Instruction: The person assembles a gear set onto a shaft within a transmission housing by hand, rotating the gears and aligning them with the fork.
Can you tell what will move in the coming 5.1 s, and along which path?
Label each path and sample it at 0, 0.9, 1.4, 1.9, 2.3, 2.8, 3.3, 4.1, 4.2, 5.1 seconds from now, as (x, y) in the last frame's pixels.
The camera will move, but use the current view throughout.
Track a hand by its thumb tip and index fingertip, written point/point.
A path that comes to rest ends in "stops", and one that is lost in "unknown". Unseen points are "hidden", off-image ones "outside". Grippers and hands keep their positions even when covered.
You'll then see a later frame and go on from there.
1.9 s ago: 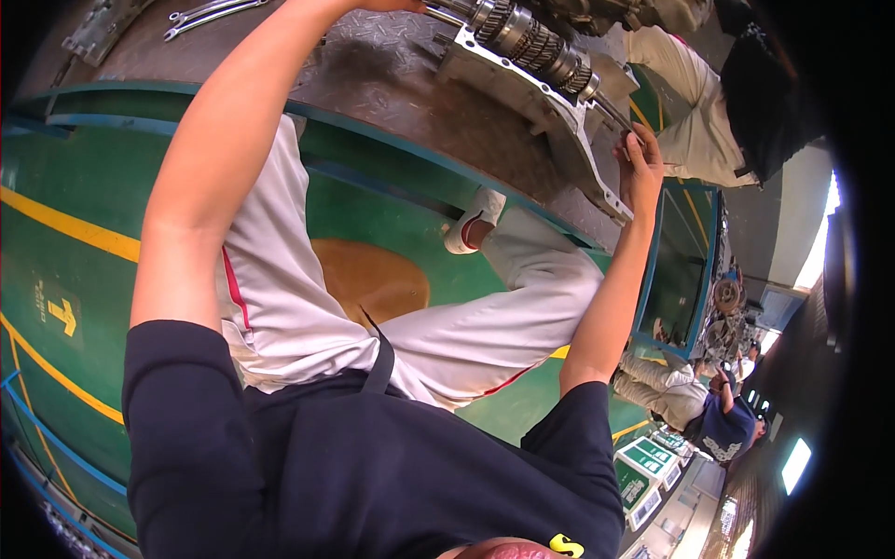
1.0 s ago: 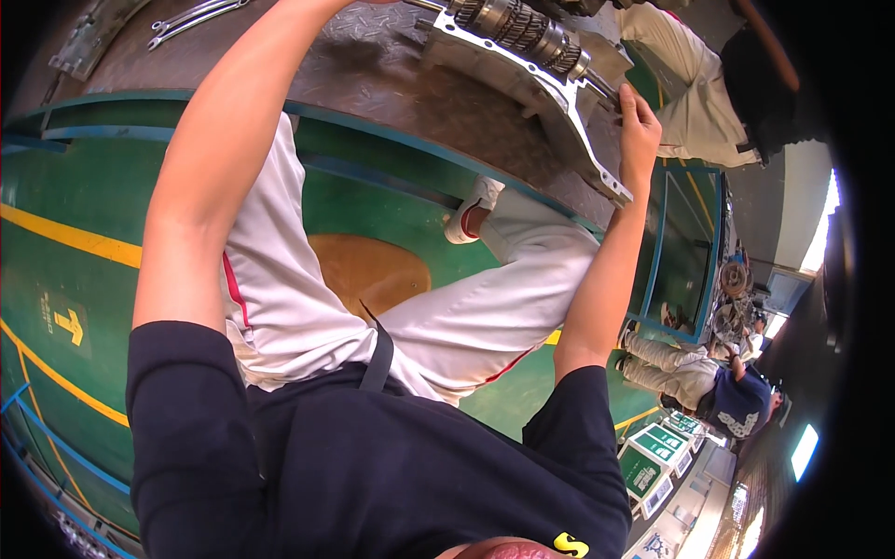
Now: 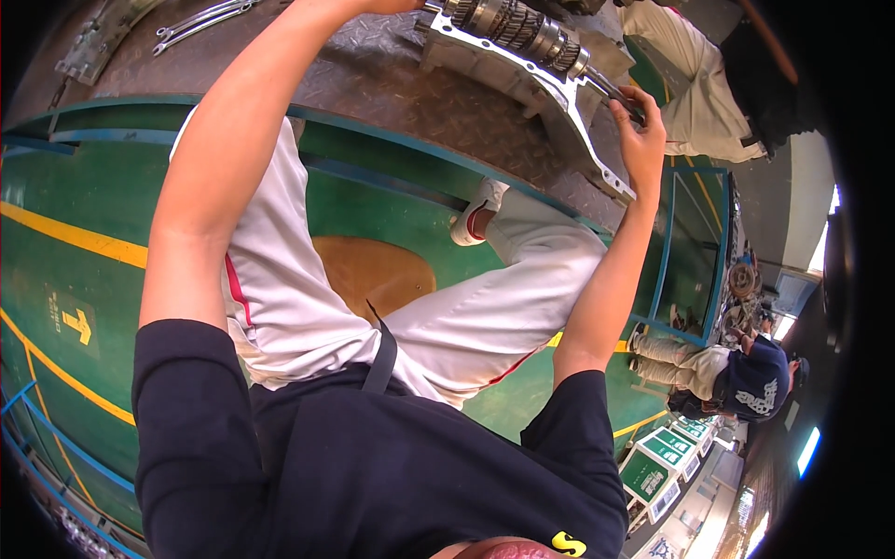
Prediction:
right hand: (613, 101)/(623, 90) (614, 96)/(616, 95) (610, 89)/(614, 94) (615, 91)/(616, 90) (619, 85)/(618, 97) (644, 117)/(638, 109) (636, 112)/(628, 104) (643, 100)/(624, 120) (640, 102)/(623, 120) (628, 110)/(622, 106)

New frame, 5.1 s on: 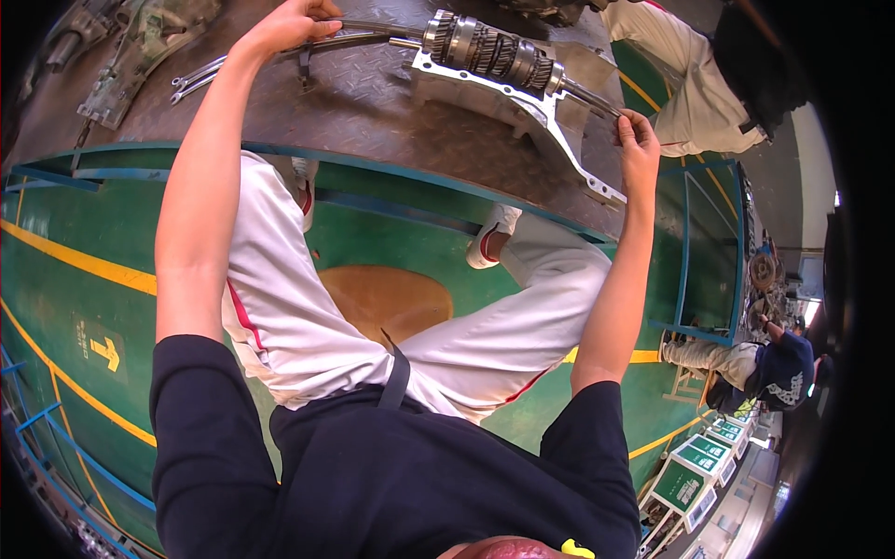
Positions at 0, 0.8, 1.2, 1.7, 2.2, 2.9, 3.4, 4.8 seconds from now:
left hand: (335, 25)/(336, 20) (342, 13)/(327, 29) (340, 1)/(333, 19) (349, 8)/(326, 33) (356, 8)/(338, 33) (350, 12)/(330, 31) (346, 7)/(335, 19) outside/(331, 20)
right hand: (621, 116)/(615, 113) (626, 108)/(614, 123) (626, 105)/(611, 118) (627, 102)/(617, 119) (619, 100)/(608, 113) (630, 95)/(615, 107) (633, 94)/(616, 107) (643, 89)/(627, 100)

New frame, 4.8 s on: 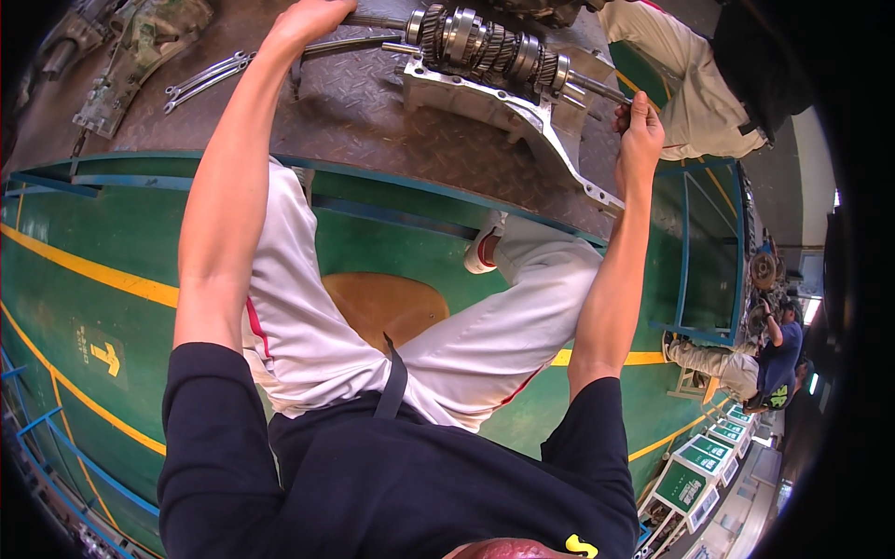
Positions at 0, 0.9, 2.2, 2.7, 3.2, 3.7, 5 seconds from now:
left hand: (349, 4)/(326, 26) (349, 7)/(329, 25) (361, 21)/(335, 25) (362, 20)/(338, 26) (390, 22)/(376, 25) (390, 45)/(392, 33) (400, 40)/(410, 27)
right hand: (640, 91)/(623, 103) (639, 93)/(622, 104) (634, 96)/(618, 110) (626, 104)/(612, 121) (626, 110)/(611, 130) (626, 109)/(610, 128) (609, 110)/(598, 125)

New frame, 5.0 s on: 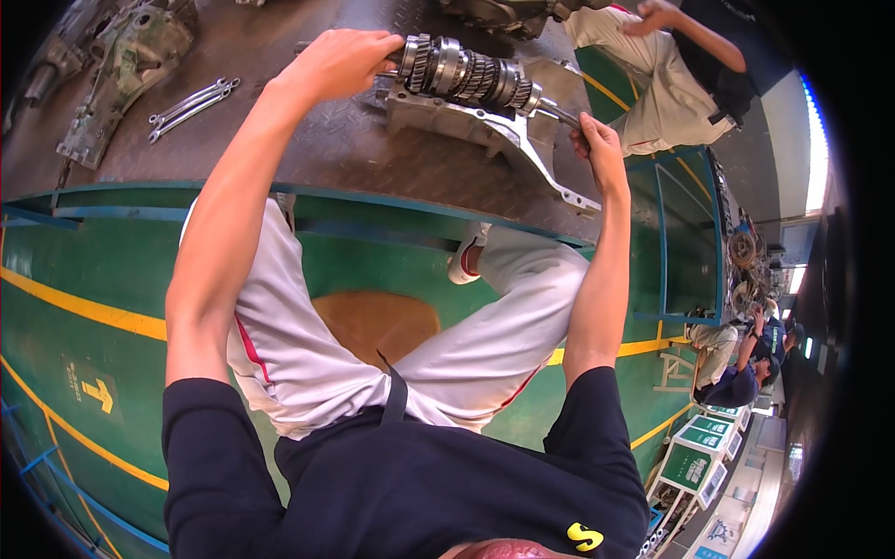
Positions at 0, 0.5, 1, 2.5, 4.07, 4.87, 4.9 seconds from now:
left hand: (379, 61)/(389, 47) (381, 72)/(379, 63) (375, 75)/(372, 65) (367, 76)/(373, 63) (378, 64)/(387, 58) (354, 56)/(346, 57) (354, 54)/(345, 58)
right hand: (581, 114)/(571, 130) (561, 104)/(558, 120) (544, 99)/(548, 114) (546, 111)/(550, 112) (555, 108)/(560, 114) (563, 106)/(565, 117) (562, 103)/(565, 118)

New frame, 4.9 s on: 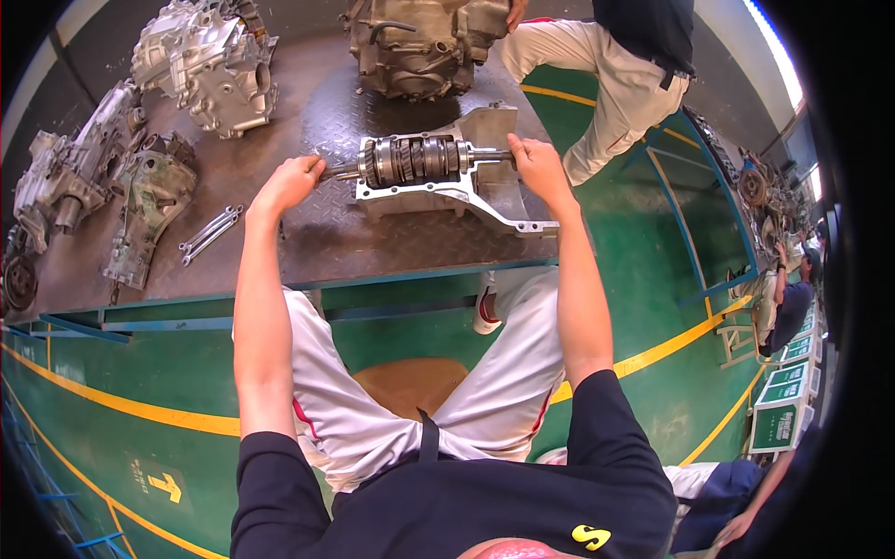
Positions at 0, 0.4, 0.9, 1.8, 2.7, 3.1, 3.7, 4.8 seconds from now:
steel gear shaft with gears and bearings: (414, 161) (417, 158) (415, 159) (415, 159) (413, 160) (414, 160) (413, 159) (433, 153)
left hand: (324, 165)/(319, 170) (331, 161)/(323, 169) (331, 172)/(322, 162) (331, 155)/(325, 162) (291, 160)/(280, 191) (287, 168)/(279, 179) (289, 165)/(278, 176) (388, 170)/(376, 161)
right hand: (506, 142)/(517, 154) (509, 146)/(518, 154) (510, 162)/(515, 147) (510, 138)/(517, 153) (514, 139)/(517, 168) (510, 142)/(513, 163) (510, 157)/(510, 150) (514, 161)/(514, 142)

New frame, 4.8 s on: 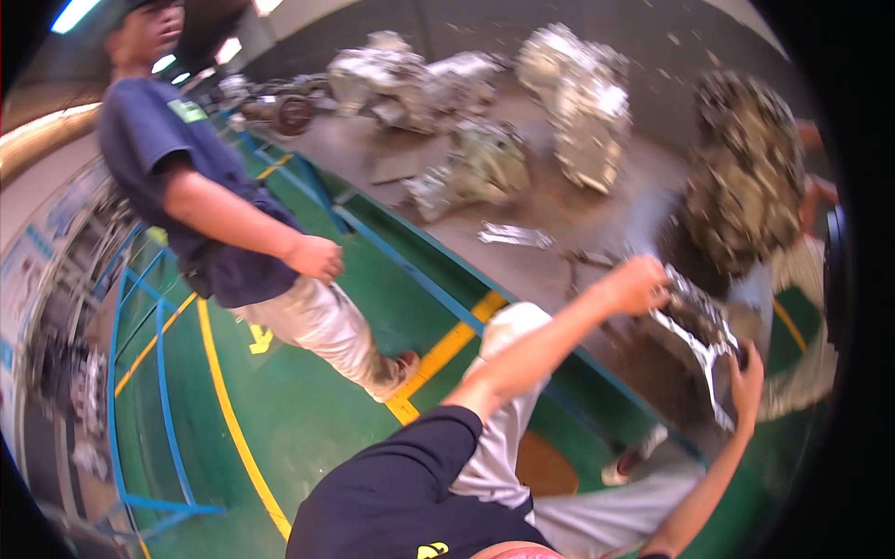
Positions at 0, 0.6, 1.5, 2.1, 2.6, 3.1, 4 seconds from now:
left hand: (665, 300)/(660, 287) (665, 303)/(669, 281) (662, 296)/(657, 260) (663, 297)/(663, 264) (673, 294)/(674, 260) (647, 295)/(664, 250) (632, 278)/(627, 266)
right hand: (735, 357)/(743, 342) (732, 354)/(737, 339) (733, 352)/(734, 354) (726, 354)/(728, 347) (741, 340)/(731, 358) (732, 351)/(738, 341) (731, 361)/(736, 333)

